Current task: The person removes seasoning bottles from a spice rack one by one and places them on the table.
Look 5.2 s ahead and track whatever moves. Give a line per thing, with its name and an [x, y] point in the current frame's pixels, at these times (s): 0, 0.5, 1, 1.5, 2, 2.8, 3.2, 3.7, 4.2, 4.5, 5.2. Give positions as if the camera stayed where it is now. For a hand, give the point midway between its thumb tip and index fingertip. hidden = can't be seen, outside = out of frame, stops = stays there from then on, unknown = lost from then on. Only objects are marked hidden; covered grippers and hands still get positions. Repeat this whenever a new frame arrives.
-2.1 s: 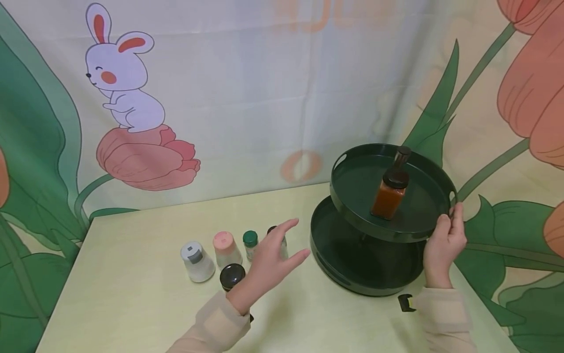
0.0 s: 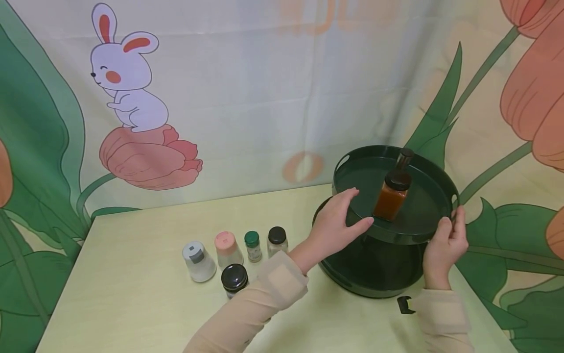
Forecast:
orange spice jar with black lid: [392, 197] [392, 197] [392, 197] [392, 197] [392, 197] [390, 194] [390, 195] [386, 191] [379, 184] [378, 183] [375, 187]
left hand: [349, 201] [357, 196] [367, 197] [375, 198] [378, 198] [371, 196] [371, 197] [370, 193] [365, 190] stops

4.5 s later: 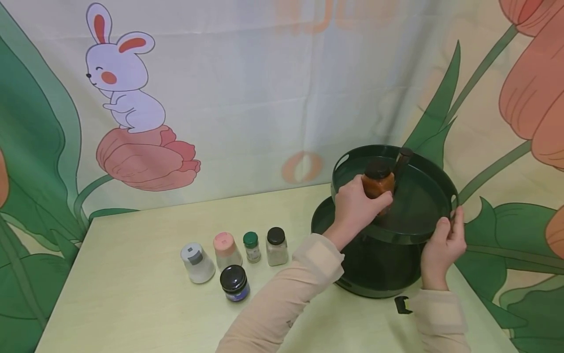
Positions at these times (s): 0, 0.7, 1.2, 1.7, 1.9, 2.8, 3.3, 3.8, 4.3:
orange spice jar with black lid: [377, 183] [374, 187] [372, 198] [365, 212] [360, 219] [330, 243] [314, 253] [300, 264] [287, 272]
left hand: [363, 188] [360, 190] [358, 203] [352, 216] [348, 222] [322, 239] [308, 248] [296, 257] [285, 262]

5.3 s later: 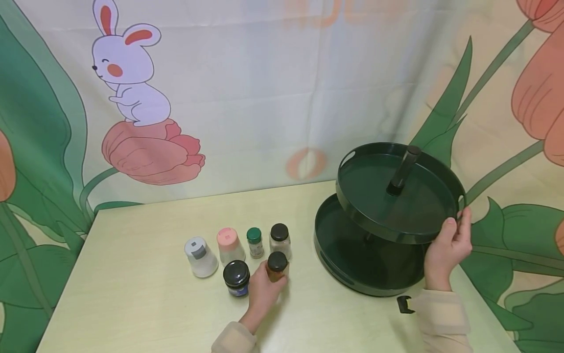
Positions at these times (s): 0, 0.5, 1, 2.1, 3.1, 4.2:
left hand: [273, 259] [271, 258] [270, 255] [267, 261] [252, 277] unknown

